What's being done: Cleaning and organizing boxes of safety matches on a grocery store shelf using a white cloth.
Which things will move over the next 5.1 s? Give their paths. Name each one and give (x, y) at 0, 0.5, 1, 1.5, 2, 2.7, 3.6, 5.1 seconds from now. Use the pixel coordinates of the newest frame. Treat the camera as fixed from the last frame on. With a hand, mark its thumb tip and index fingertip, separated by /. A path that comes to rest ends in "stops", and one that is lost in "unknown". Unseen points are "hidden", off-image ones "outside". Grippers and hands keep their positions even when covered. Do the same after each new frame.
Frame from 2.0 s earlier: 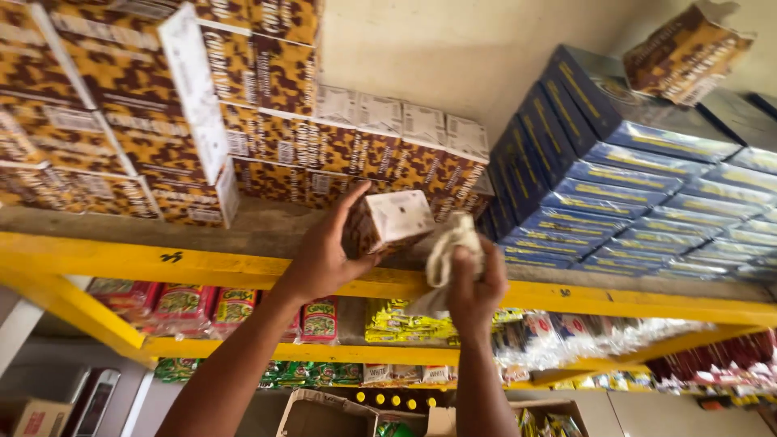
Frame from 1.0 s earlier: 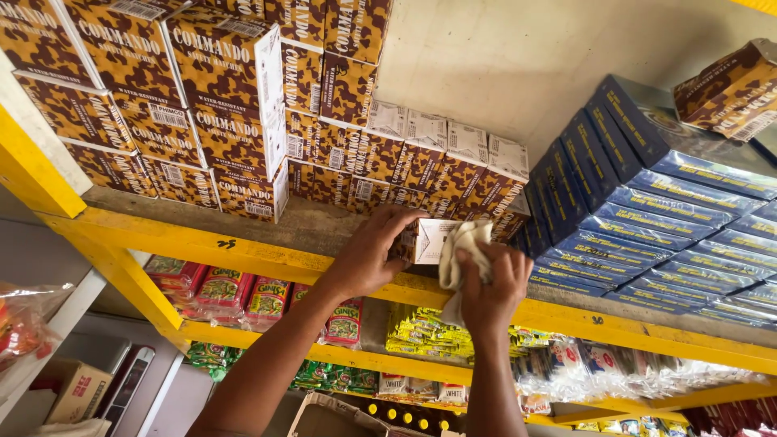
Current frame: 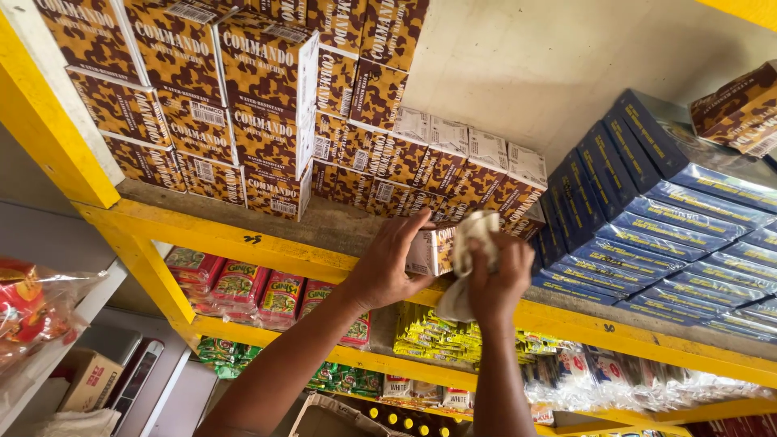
white cloth: (470, 255) (486, 269) (490, 274) (437, 251) (478, 275) stops
brown camouflage box of matches: (433, 251) (439, 248) (431, 246) (420, 239) (409, 232) (346, 211) (337, 212) (318, 203)
left hand: (427, 269)/(428, 210) (426, 257)/(449, 228) (454, 284)/(398, 199) (427, 275)/(423, 216) (395, 263)/(396, 193) (376, 278)/(400, 236) (398, 300)/(382, 251) (387, 250)/(370, 203)
right hand: (476, 241)/(489, 238) (498, 247)/(510, 243) (506, 242)/(514, 242) (438, 249)/(450, 249) (484, 254)/(501, 248) (491, 252)/(501, 246) stops

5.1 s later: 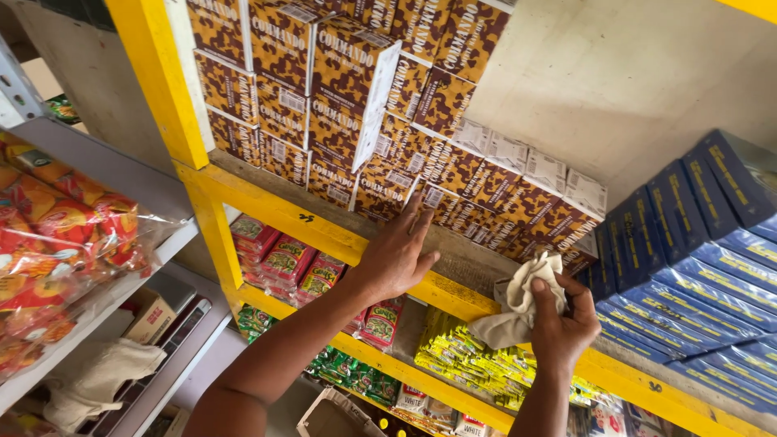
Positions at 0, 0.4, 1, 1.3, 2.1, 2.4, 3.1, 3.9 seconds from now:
white cloth: (520, 301) (549, 321) (556, 318) (576, 312) (523, 275) (549, 268) (500, 313) (557, 306)
brown camouflage box of matches: (384, 194) (400, 193) stops
brown camouflage box of matches: (571, 214) (571, 214) (563, 268) (498, 242) (489, 251) (492, 262) (499, 265) (499, 258)
left hand: (436, 254)/(429, 207) (523, 252)/(540, 215) (533, 291)/(574, 234) (495, 281)/(485, 197) (497, 288)/(500, 216) (487, 242)/(499, 225) (488, 241)/(494, 233) (492, 279)/(489, 217)
right hand: (541, 284)/(554, 279) (570, 311)/(583, 315) (572, 311)/(587, 315) (601, 301)/(622, 306) (538, 261)/(545, 257) (565, 260)/(597, 244) (518, 305)/(511, 284) (587, 302)/(600, 282)

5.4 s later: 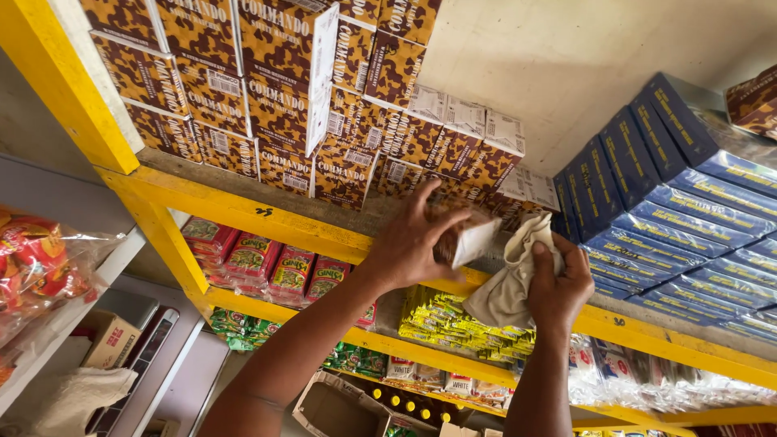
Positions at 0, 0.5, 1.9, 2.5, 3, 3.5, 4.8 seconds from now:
white cloth: (515, 274) (493, 256) (493, 266) (488, 267) (486, 283) (488, 265) (488, 264)
brown camouflage box of matches: (466, 242) (462, 232) (443, 213) (462, 209) (479, 209) (431, 219) (349, 127)
left hand: (461, 275)/(471, 211) (448, 261)/(452, 191) (431, 205)/(442, 193) (438, 226)/(480, 204) (458, 220)/(463, 173) (417, 237)/(414, 174) (377, 136)/(338, 90)
right hand: (536, 248)/(548, 238) (510, 244)/(521, 236) (509, 240)/(520, 231) stops

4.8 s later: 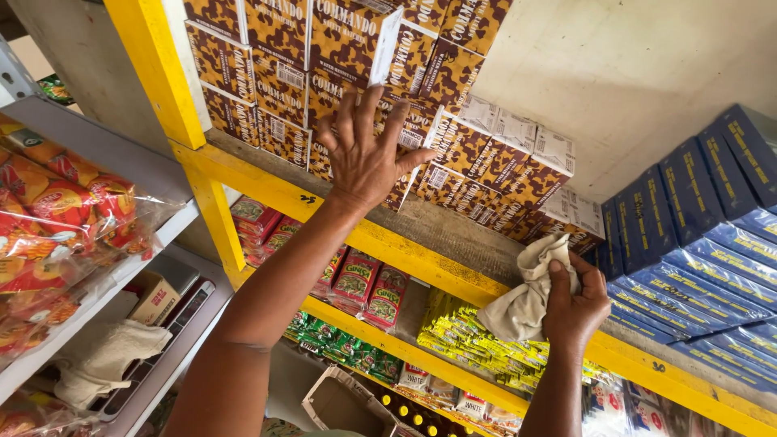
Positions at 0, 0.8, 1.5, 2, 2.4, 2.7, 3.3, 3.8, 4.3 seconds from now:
white cloth: (527, 291) (601, 345) (594, 344) stops
brown camouflage box of matches: (583, 227) (583, 227) (583, 227) (583, 227) (583, 227) (585, 251) (585, 237) (624, 214) (545, 265)
left hand: (434, 147)/(403, 100) (457, 197)/(470, 164) (558, 251)/(572, 244) (558, 266)/(565, 265) (574, 262)/(598, 225) (573, 249)/(589, 216) (575, 252)/(589, 196) (596, 226)/(618, 163) (543, 286)/(546, 230)
right hand: (553, 264)/(567, 257) (636, 346)/(655, 353) (615, 346)/(630, 350) (613, 347)/(629, 350) (612, 347)/(627, 351) (612, 349)/(626, 351) stops

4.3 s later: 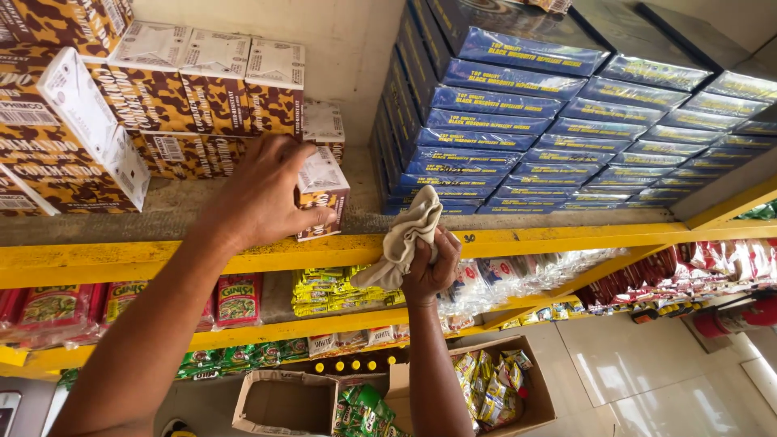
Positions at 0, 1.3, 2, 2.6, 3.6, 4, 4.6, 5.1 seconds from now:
white cloth: (404, 240) (363, 202) (322, 195) (331, 224) (373, 223) (321, 238) (417, 226) (421, 221)
brown camouflage box of matches: (319, 191) (323, 190) (308, 164) (324, 173) (324, 185) (324, 179) (328, 195) (329, 190)
left hand: (329, 213)/(308, 151) (307, 227)/(321, 149) (312, 212)/(311, 143) (306, 213)/(312, 138) (334, 217)/(318, 148) (322, 190)/(319, 151) (325, 193)/(318, 155) (326, 186)/(320, 153)
right hand: (421, 239)/(433, 232) (379, 203)/(391, 188) (313, 207)/(331, 160) (313, 240)/(337, 194) (410, 212)/(390, 189) (306, 267)/(311, 231) (430, 205)/(441, 178) (432, 199)/(465, 164)

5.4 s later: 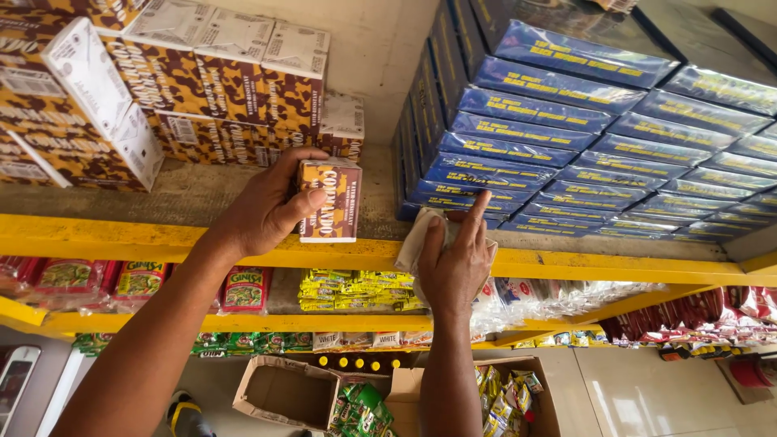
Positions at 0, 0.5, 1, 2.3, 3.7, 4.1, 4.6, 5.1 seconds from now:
white cloth: (422, 243) (421, 243) (417, 242) (315, 206) (374, 224) (275, 230) (292, 228) (322, 250)
brown camouflage box of matches: (330, 200) (331, 199) (326, 200) (307, 172) (314, 177) (308, 160) (315, 165) (304, 160)
left hand: (325, 198)/(325, 160) (325, 198)/(326, 158) (319, 195)/(322, 154) (301, 172)/(314, 156) (299, 212)/(319, 172) (259, 140)/(285, 153) (272, 145)/(297, 162) (302, 174)/(282, 135)
right hand: (437, 222)/(487, 193) (437, 223)/(486, 193) (431, 222)/(452, 205) (315, 220)/(316, 183) (392, 221)/(405, 204) (287, 226)/(284, 223) (287, 240)/(301, 215) (338, 237)/(336, 223)

